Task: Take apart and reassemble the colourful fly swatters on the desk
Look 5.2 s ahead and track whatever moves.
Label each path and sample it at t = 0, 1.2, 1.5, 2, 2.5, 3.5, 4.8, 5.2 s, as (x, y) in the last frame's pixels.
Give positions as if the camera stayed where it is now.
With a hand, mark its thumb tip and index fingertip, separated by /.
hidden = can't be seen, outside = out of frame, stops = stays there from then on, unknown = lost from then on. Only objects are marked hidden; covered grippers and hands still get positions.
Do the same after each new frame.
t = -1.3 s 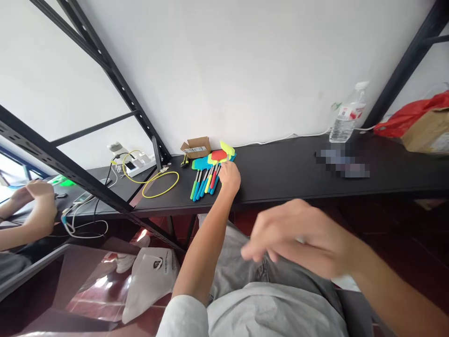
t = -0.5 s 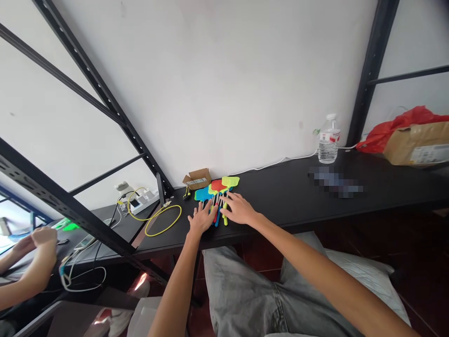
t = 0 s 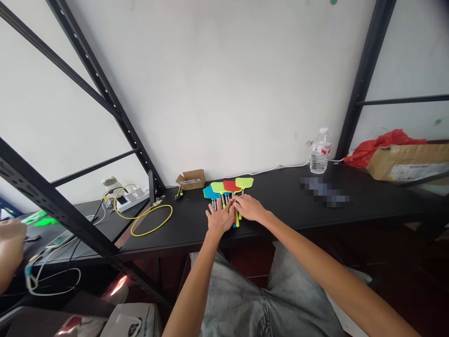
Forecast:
yellow-green telescopic fly swatter: (243, 195) (275, 187) (269, 190) (271, 192) (273, 188) (259, 186) (261, 180) (257, 185)
bunch of blue and green fly swatters: (217, 202) (229, 197) (225, 199) stops
left hand: (233, 206)/(231, 199) (234, 204)/(228, 197) (231, 204)/(222, 199) (257, 206)/(249, 195) (254, 206)/(254, 199) (253, 197)/(251, 202) (250, 195)/(247, 200) (244, 200)/(241, 205)
right hand: (236, 203)/(232, 200) (269, 197)/(266, 191) (263, 201)/(260, 196) (274, 197)/(276, 196) (274, 192)/(278, 197) (258, 178)/(256, 187) (255, 179)/(251, 188) (253, 178)/(251, 187)

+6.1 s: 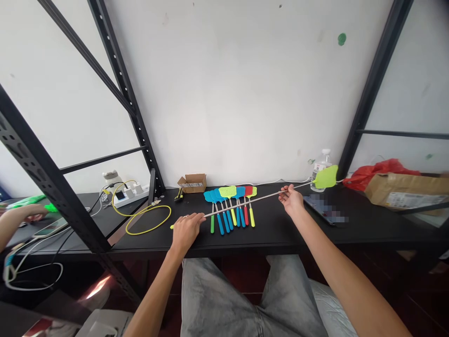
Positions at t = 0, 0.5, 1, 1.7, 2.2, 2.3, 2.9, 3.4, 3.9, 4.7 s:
yellow-green telescopic fly swatter: (256, 199) (250, 201) (242, 208) (237, 207) (236, 207) (234, 207) (246, 203) (253, 201) (265, 191) (269, 199)
left hand: (202, 219)/(203, 218) (190, 217)/(189, 216) (176, 220)/(178, 219) (176, 221)/(181, 221) (181, 219)/(185, 223) (184, 219)/(187, 222) (219, 212)/(219, 213) (244, 207)/(246, 208) (239, 216)/(237, 222) (247, 221)/(246, 228)
right hand: (290, 184)/(287, 188) (288, 187)/(285, 191) (302, 192)/(294, 192) (296, 189)/(289, 195) (280, 191)/(273, 196) (277, 191)/(270, 196) (274, 190)/(267, 194) (254, 196)/(247, 200) (270, 181)/(260, 184) (276, 183)/(270, 187)

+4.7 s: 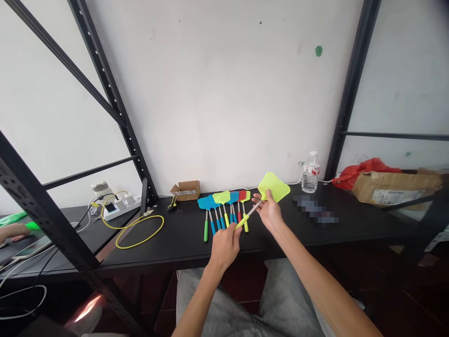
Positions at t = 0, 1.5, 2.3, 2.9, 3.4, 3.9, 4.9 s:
yellow-green telescopic fly swatter: (257, 205) (275, 207) stops
left hand: (240, 228)/(240, 235) (244, 221)/(241, 227) (246, 225)/(248, 233) (246, 216)/(249, 226) (246, 219)/(248, 232) (246, 219)/(248, 231) (245, 219)/(250, 227)
right hand: (267, 188)/(261, 193) (266, 206)/(265, 207) (251, 192)/(244, 195) (244, 193)/(242, 202) (253, 183)/(251, 191) (244, 194)/(239, 197) (243, 198)/(240, 199)

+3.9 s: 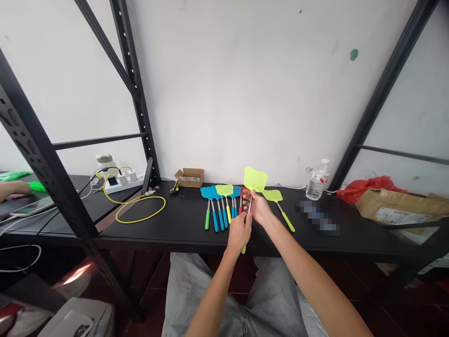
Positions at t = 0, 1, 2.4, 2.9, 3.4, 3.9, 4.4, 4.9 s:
yellow-green telescopic fly swatter: (250, 204) (250, 205) (252, 207) (261, 205) (252, 202) (252, 201) (247, 202) (251, 203)
left hand: (250, 214)/(251, 226) (250, 213)/(253, 222) (250, 214)/(252, 225) (253, 219)/(250, 226) (235, 216)/(230, 223) (245, 210)/(240, 215) (241, 212)/(237, 216) (238, 216)/(235, 219)
right hand: (252, 189)/(246, 191) (251, 192)/(247, 193) (251, 198)/(253, 197) (263, 193)/(267, 192) (266, 190)/(269, 189) (250, 199)/(245, 206) (249, 194)/(245, 202) (260, 189)/(257, 195)

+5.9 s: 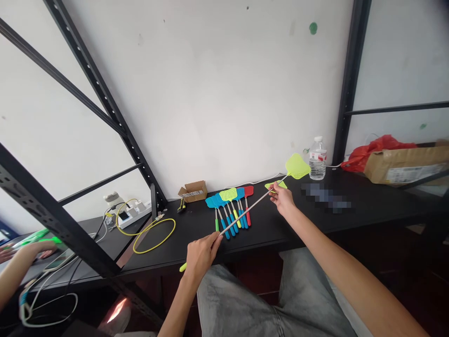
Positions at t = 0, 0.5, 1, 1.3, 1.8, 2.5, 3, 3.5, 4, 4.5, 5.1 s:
yellow-green telescopic fly swatter: (249, 209) (249, 210) (252, 204) (253, 204) (255, 206) (260, 202) (263, 203) (267, 202) (266, 203) (254, 197) (261, 200)
left hand: (221, 237)/(221, 237) (210, 238)/(209, 235) (197, 231)/(197, 231) (198, 233)/(198, 233) (199, 234)/(200, 232) (212, 232)/(213, 228) (229, 228)/(229, 229) (236, 227)/(236, 234) (247, 222)/(249, 228) (239, 226)/(247, 233) (241, 225)/(248, 237)
right hand: (273, 182)/(272, 186) (283, 182)/(282, 186) (290, 179)/(288, 185) (294, 178)/(291, 184) (296, 180)/(292, 186) (296, 178)/(292, 185) (285, 183)/(281, 191) (282, 185)/(279, 193) (266, 198)/(263, 206) (280, 185)/(270, 186) (290, 166)/(288, 167)

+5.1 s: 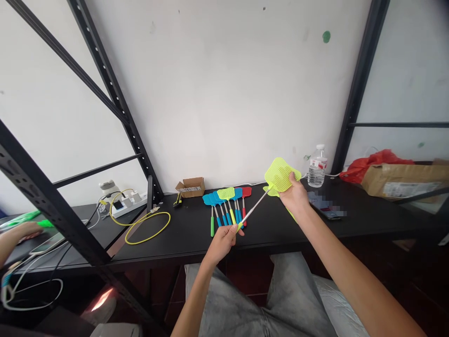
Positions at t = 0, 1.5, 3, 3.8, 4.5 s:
yellow-green telescopic fly swatter: (259, 201) (270, 187) (278, 202) stops
red fly swatter: (243, 205) (243, 205) (245, 204) (242, 206) (242, 217)
right hand: (291, 170)/(288, 171) (267, 192)/(265, 194) (243, 209)/(247, 211) (240, 219)/(237, 226) (244, 197)/(238, 205)

